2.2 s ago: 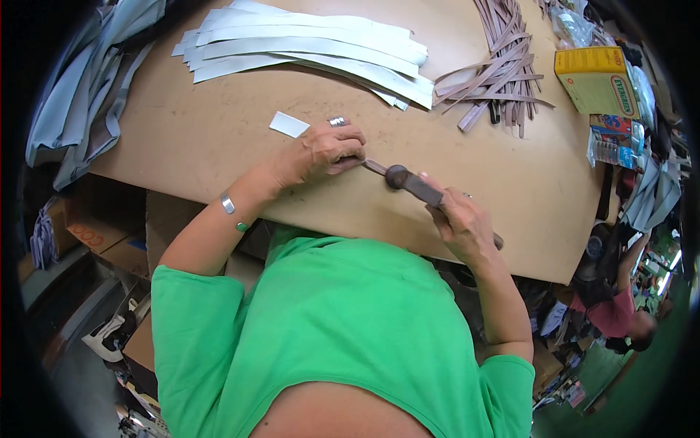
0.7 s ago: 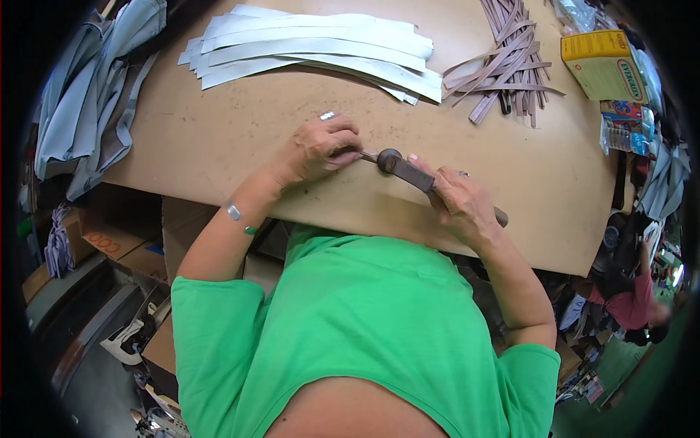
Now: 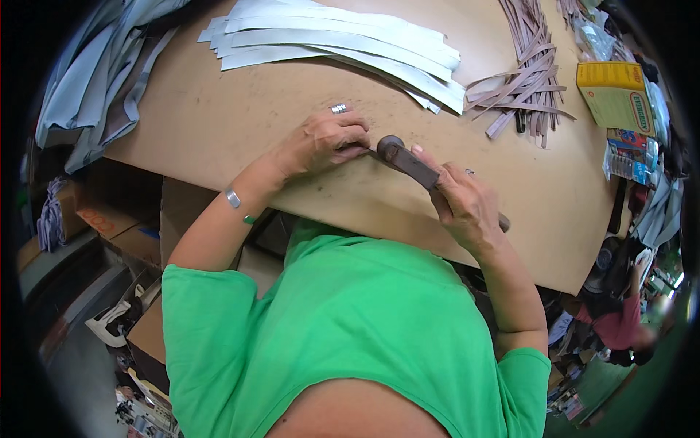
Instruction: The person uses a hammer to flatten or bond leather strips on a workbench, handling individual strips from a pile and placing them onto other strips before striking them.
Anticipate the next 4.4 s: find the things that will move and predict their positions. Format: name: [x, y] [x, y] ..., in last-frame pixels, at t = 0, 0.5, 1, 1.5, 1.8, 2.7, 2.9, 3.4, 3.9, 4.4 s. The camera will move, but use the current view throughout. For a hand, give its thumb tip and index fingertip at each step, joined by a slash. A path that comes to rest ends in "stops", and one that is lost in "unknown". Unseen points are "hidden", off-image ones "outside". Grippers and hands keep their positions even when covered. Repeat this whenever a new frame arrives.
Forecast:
wooden-handled hammer: [440, 184] [434, 177] [426, 170] [415, 164] [412, 161] [396, 146] [384, 157] [525, 211] [523, 233] [451, 92]
leather strip, brown with white backing: [377, 157] [363, 151] [350, 147] [365, 155] [376, 159] [378, 159] [378, 159] [474, 198] [529, 42] [549, 51]
left hand: [360, 149]/[364, 144] [349, 147]/[350, 141] [339, 145]/[341, 137] [334, 142]/[336, 135] [328, 141]/[328, 132] [300, 121]/[310, 112] [281, 107]/[282, 98] [424, 184]/[436, 176] [409, 43]/[408, 34] [387, 72]/[388, 60]
right hand: [431, 186]/[411, 152] [427, 185]/[402, 148] [420, 177]/[390, 141] [411, 170]/[376, 133] [408, 167]/[373, 129] [384, 152]/[354, 115] [370, 164]/[335, 126] [520, 196]/[528, 176] [523, 218]/[531, 199] [445, 62]/[438, 55]

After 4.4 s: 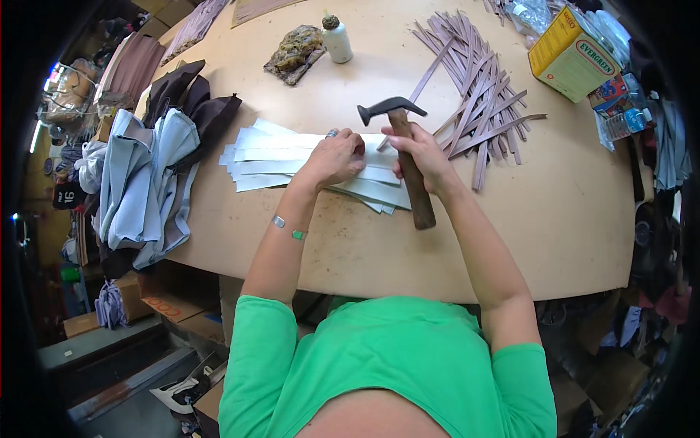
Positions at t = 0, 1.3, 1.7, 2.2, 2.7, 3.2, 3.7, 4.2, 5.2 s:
wooden-handled hammer: [408, 160] [418, 204] [420, 202] [414, 207] [422, 211] [433, 207] [419, 192] [417, 197] [418, 188]
left hand: [359, 163]/[357, 151] [372, 212]/[373, 206] [355, 178]/[360, 166] [360, 174]/[365, 164] [365, 177]/[367, 168] [398, 184]/[391, 174] [387, 180]/[383, 177] [379, 175]/[377, 172] [377, 176]/[374, 173]
right hand: [390, 139]/[388, 133] [402, 184]/[401, 176] [404, 181]/[403, 171] [400, 186]/[399, 177] [410, 192]/[410, 181] [429, 189]/[433, 185] [407, 176]/[409, 160] [402, 181]/[404, 170] [407, 170]/[405, 159]

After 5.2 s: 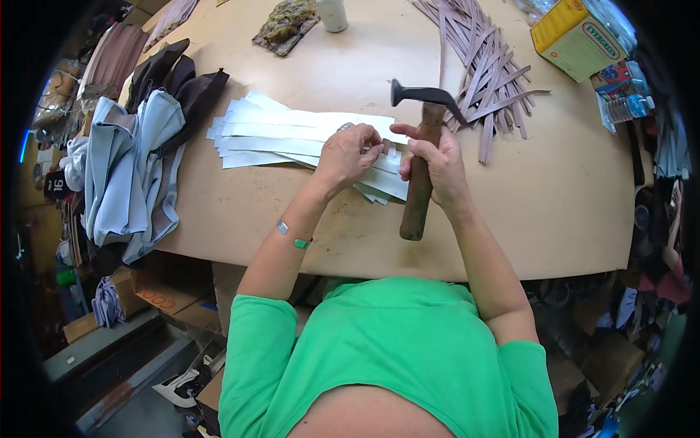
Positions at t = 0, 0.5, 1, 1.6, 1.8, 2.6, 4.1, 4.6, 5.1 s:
wooden-handled hammer: [423, 160] [412, 170] [415, 166] [488, 230] [488, 238] [498, 242] [489, 245] [484, 241] [486, 234]
leather strip, brown with white backing: [306, 120] [257, 110] [129, 206] [336, 224] [328, 201] [359, 209] stops
leather strip, brown with white backing: hidden [318, 122] [318, 122] [318, 122] [312, 109] [305, 105] stops
left hand: [377, 148]/[374, 145] [179, 103]/[189, 93] [64, 176]/[66, 163] [396, 218]/[407, 212] [393, 185]/[403, 178] [432, 221]/[436, 210] [435, 217]/[434, 215] [425, 216]/[423, 212] [425, 216]/[425, 212]
right hand: [411, 140]/[408, 129] [397, 154]/[402, 145] [401, 148]/[402, 138] [476, 222]/[476, 207] [475, 231]/[476, 216] [485, 245]/[488, 225] [478, 248]/[482, 213] [475, 243]/[474, 209] [474, 238]/[472, 204]

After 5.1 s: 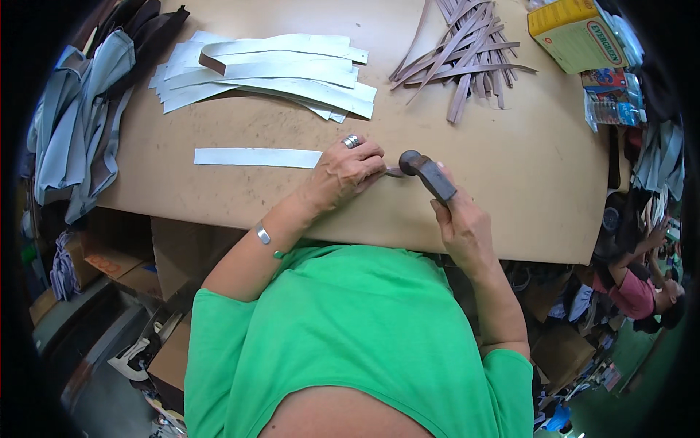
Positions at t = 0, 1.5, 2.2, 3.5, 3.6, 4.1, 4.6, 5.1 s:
wooden-handled hammer: [447, 200] [422, 189] [395, 176] [360, 169] [361, 166] [349, 170] [337, 164] [322, 163]
leather strip, brown with white backing: [306, 160] [295, 156] [296, 155] [292, 158] [290, 159] [286, 159] [279, 159] [267, 160]
left hand: [379, 173]/[379, 169] [332, 166]/[333, 161] [323, 164]/[322, 158] [283, 163]/[281, 154] [278, 162]/[275, 155] [273, 165]/[270, 157] [264, 165]/[261, 157] [255, 164]/[251, 156]
right hand: [433, 204]/[435, 165] [415, 195]/[391, 158] [389, 187]/[361, 149] [354, 181]/[322, 149] [355, 178]/[323, 146] [350, 179]/[310, 151] [339, 172]/[298, 144] [326, 172]/[284, 145]

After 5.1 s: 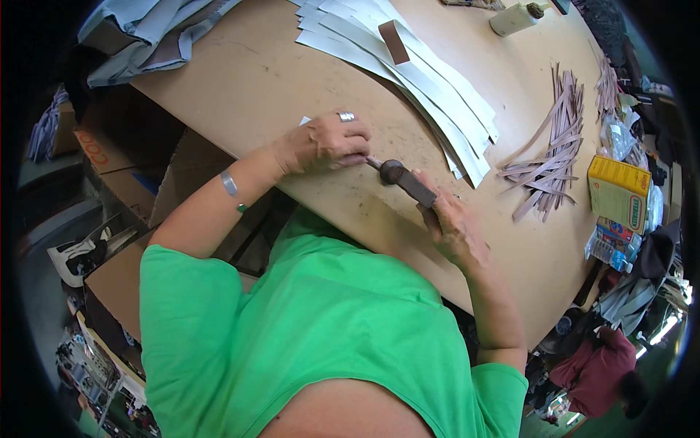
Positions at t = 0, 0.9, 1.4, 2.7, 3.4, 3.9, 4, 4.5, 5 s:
wooden-handled hammer: [433, 204] [420, 178] [409, 190] [373, 170] [358, 156] [341, 144] [333, 148] [321, 140] [458, 227]
leather strip, brown with white backing: [375, 164] [357, 154] [355, 155] [347, 151] [340, 146] [348, 148] [348, 148] [365, 149] [410, 162]
left hand: [358, 159]/[363, 151] [343, 152]/[341, 148] [341, 155]/[342, 148] [315, 140]/[316, 134] [298, 136]/[299, 129] [291, 132]/[293, 123] [290, 132]/[292, 123] [270, 104]/[274, 96] [348, 156]/[365, 137]
right hand: [424, 208]/[415, 171] [411, 190]/[403, 148] [409, 205]/[395, 159] [376, 185]/[356, 141] [365, 179]/[344, 130] [348, 165]/[330, 119] [345, 164]/[325, 118] [328, 155]/[310, 107] [449, 198]/[455, 176]

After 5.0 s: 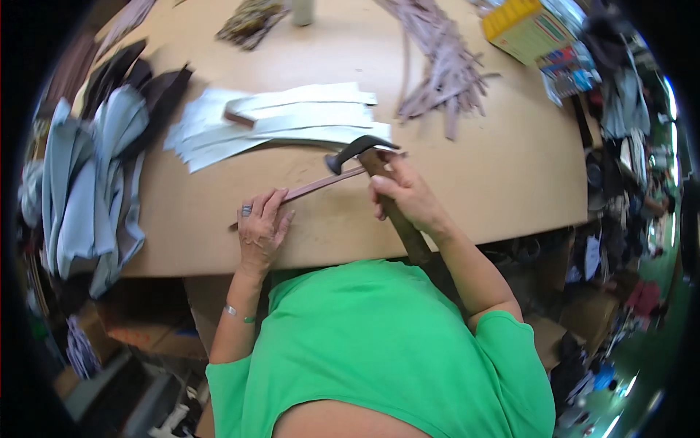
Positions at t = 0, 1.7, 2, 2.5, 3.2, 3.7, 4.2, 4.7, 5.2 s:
wooden-handled hammer: [388, 197] [469, 180] stops
leather strip, brown with white backing: [315, 185] [445, 31] stops
leather strip, brown with white backing: [282, 100] [257, 104] [275, 103] [580, 96] [340, 175] [307, 202] [308, 200] [309, 202] [307, 206]
left hand: [286, 213]/[283, 192] [224, 143]/[224, 131] [247, 141]/[239, 125] [259, 144]/[247, 114] [264, 205]/[269, 194] [357, 199]/[361, 181] [367, 193]/[375, 181] [365, 197]/[372, 187] [373, 197]/[376, 180]
right hand: [372, 179]/[368, 157] [258, 132]/[264, 118] [250, 110]/[252, 105] [612, 135]/[602, 105] [416, 165]/[413, 161] [402, 197]/[393, 179] [387, 189]/[381, 171] [381, 188]/[378, 181] [396, 181]/[399, 163]

